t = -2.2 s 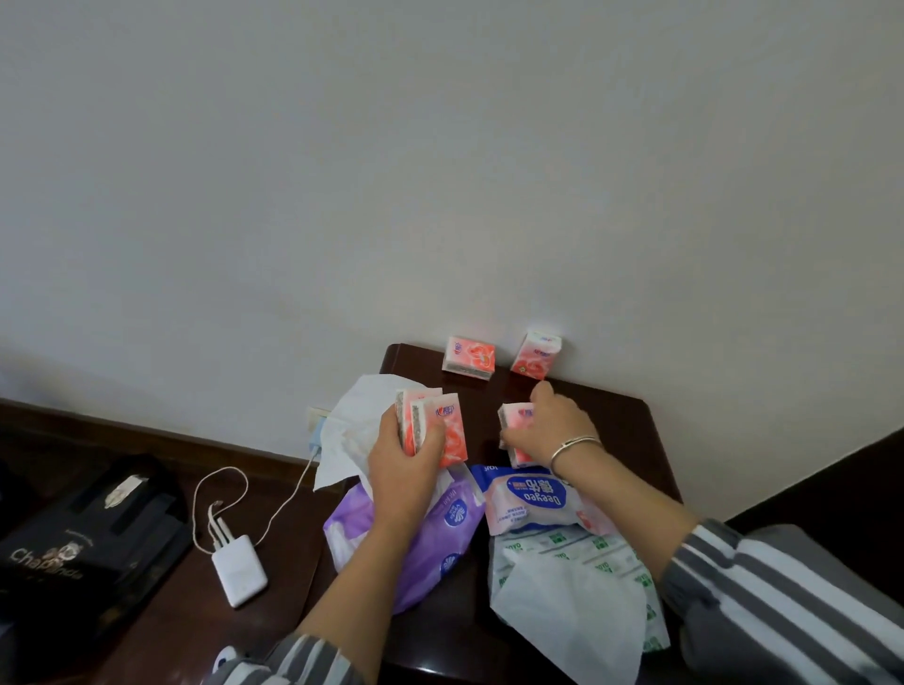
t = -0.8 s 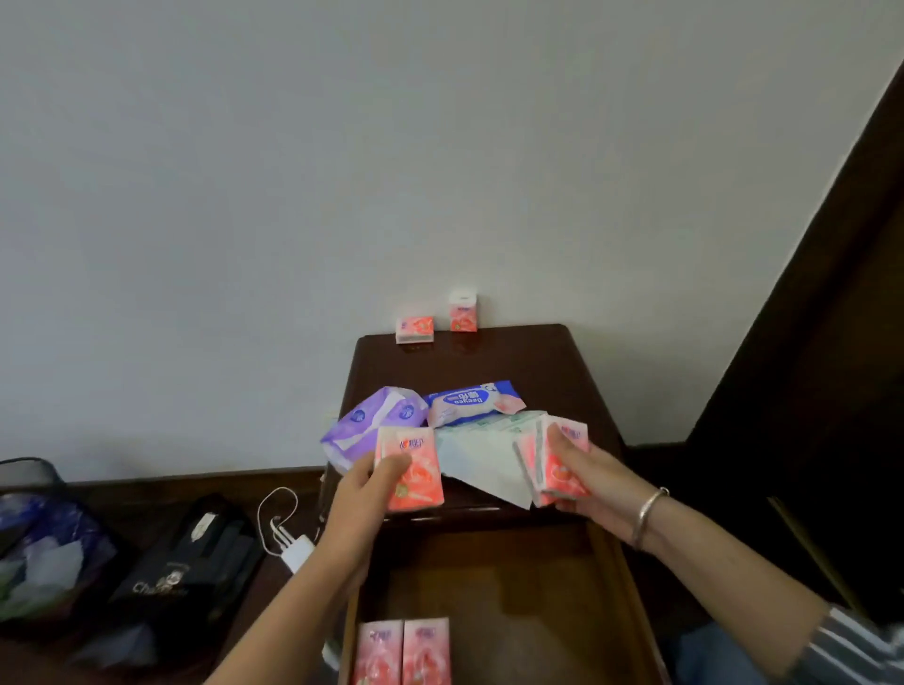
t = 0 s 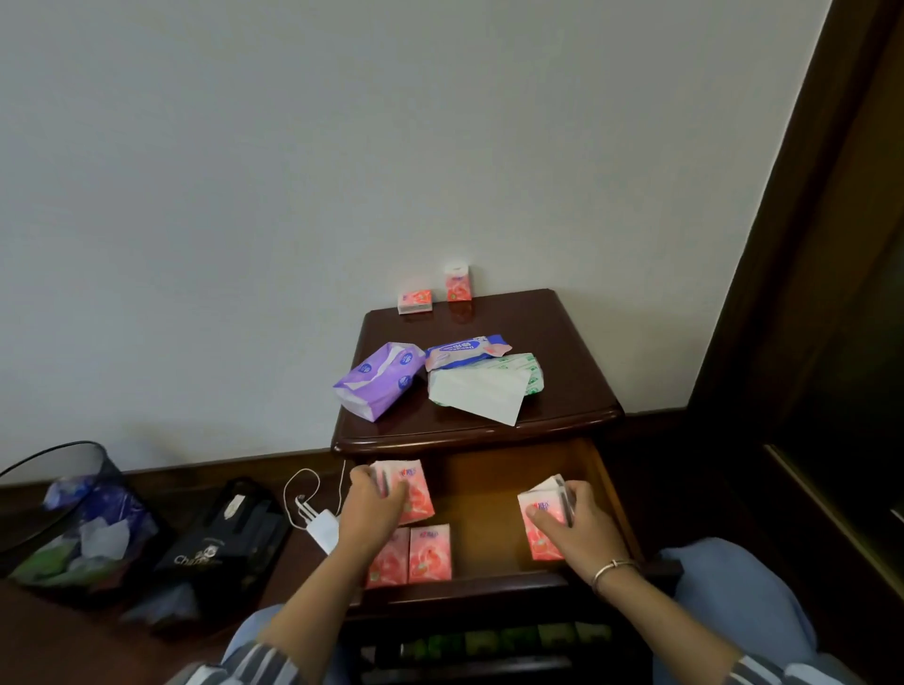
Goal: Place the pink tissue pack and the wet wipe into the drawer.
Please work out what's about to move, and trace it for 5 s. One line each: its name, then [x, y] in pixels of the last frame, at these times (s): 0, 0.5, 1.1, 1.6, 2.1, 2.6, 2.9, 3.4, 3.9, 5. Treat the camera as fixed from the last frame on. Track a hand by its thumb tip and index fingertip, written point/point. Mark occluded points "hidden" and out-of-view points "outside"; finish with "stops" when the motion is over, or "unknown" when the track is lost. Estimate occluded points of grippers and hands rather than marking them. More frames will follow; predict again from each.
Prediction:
stack of pink tissue packs: [405, 490] [402, 499] [392, 499] stops
stack of pink tissue packs: [545, 521] [530, 495] [457, 488] [434, 499] stops
purple tissue pack: [379, 379] [379, 379] [379, 379] [379, 379] [379, 379] [379, 379] [379, 379] [379, 379] [379, 379] [348, 406]
left hand: [405, 479]/[373, 470] [400, 485]/[383, 464] [390, 488]/[368, 455] [385, 487]/[374, 478] [380, 487]/[375, 478] [383, 487]/[376, 477] [383, 486]/[378, 479] [379, 484]/[377, 479] [334, 384]/[326, 373] [336, 423]/[315, 421]
right hand: [529, 509]/[555, 490] [519, 477]/[534, 482] [452, 474]/[482, 482] [440, 462]/[450, 477] [417, 472]/[417, 491] [427, 461]/[429, 464] [463, 460]/[463, 478] [455, 468]/[455, 485] [553, 373]/[566, 361] [531, 379]/[539, 367]

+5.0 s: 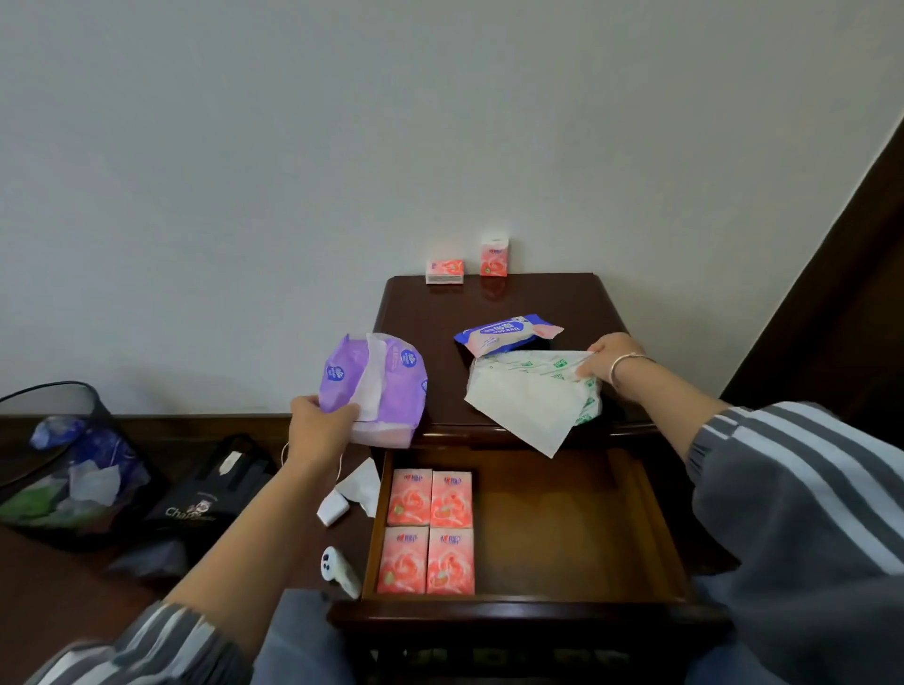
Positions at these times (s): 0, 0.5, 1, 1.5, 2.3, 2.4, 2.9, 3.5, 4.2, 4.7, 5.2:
pink tissue pack: [445, 271] [445, 271] [445, 271] [445, 271] [445, 271] [445, 271] [445, 271] [451, 270] [475, 307] [440, 399] [392, 424]
pink tissue pack: [494, 257] [494, 257] [494, 257] [494, 257] [494, 257] [494, 257] [494, 257] [491, 257] [503, 279] [432, 371] [377, 405]
purple tissue pack: [373, 388] [465, 487] [591, 531] [614, 472] [614, 472] [614, 472] [614, 472] hidden hidden hidden hidden
green and white tissue pack: [535, 391] [709, 394] [766, 507] [599, 517] [589, 501] [597, 502] [572, 487] stops
left hand: [358, 406]/[333, 399] [437, 511]/[438, 488] [561, 521]/[545, 515] [476, 489]/[474, 468] [570, 518]/[556, 484] [581, 523]/[567, 490] [478, 354]/[486, 341] [448, 267]/[439, 261] [466, 299]/[482, 303] [445, 356]/[457, 366] [387, 392]/[394, 393]
right hand: [578, 377]/[586, 365] [748, 426]/[758, 419] [803, 535]/[809, 505] [631, 528]/[636, 509] [636, 510]/[631, 494] [659, 496]/[652, 483] [587, 336]/[580, 322] [496, 257]/[494, 237] [508, 289]/[515, 300] [510, 357]/[514, 363] [501, 341]/[490, 333]

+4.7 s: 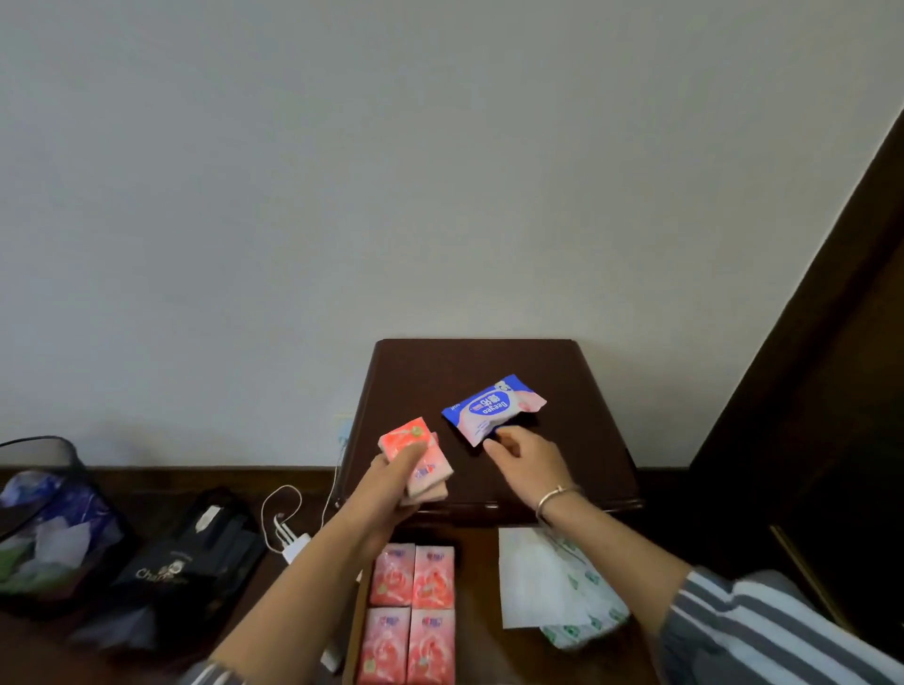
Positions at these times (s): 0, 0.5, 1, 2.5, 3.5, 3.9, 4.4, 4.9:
pink tissue pack: [422, 483] [376, 506] [416, 566] [483, 555] [485, 542] [441, 557] [436, 567] [436, 567]
pink tissue pack: [415, 455] [362, 486] [402, 542] [493, 645] [486, 641] [486, 641] [486, 641] [479, 643]
blue and pink wet wipe pack: [493, 407] [493, 408] [575, 553] [575, 585] [569, 579] stops
left hand: [427, 443]/[439, 449] [372, 475]/[378, 472] [414, 533]/[421, 540] [490, 631]/[507, 597] [504, 553]/[472, 550] [467, 569]/[428, 543] [430, 565]/[425, 543] [446, 597]/[448, 556]
right hand: [489, 441]/[493, 445] [483, 414]/[472, 405] [615, 552]/[577, 530] outside/[561, 656] [580, 620]/[584, 586] [577, 621]/[583, 590] [506, 613]/[509, 595] [484, 635]/[474, 624]

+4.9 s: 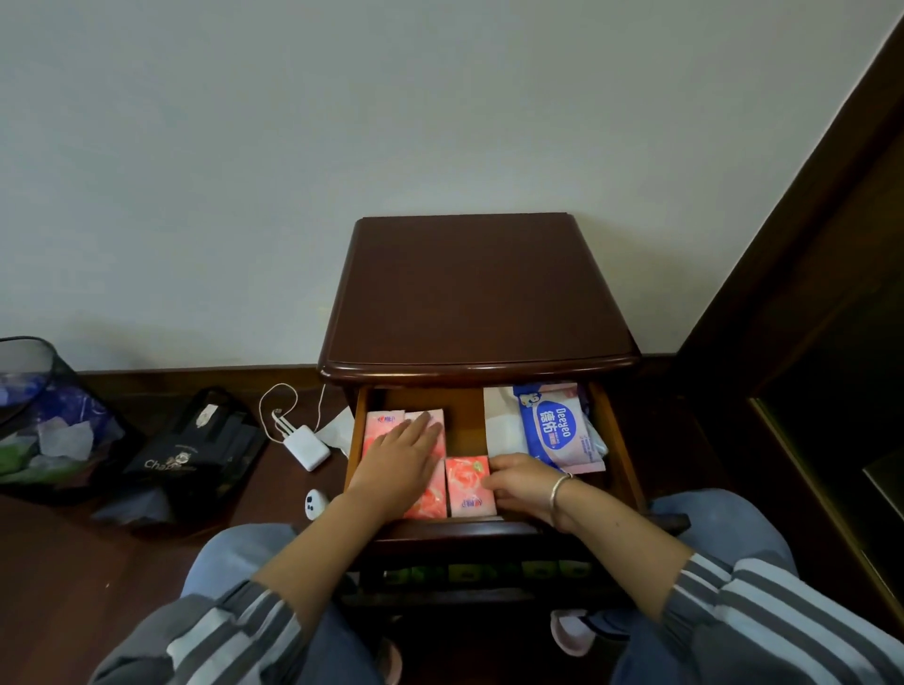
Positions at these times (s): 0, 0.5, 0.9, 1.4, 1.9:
dark wooden drawer: [489, 466] [487, 467] [484, 395] stops
left hand: [437, 449]/[439, 416] [405, 552]/[398, 433] [409, 418]/[385, 337] [390, 499]/[378, 499] [395, 529]/[442, 554]
right hand: [476, 480]/[466, 473] [574, 550]/[564, 435] [553, 433]/[583, 336] [556, 503]/[555, 490] [578, 523]/[544, 584]

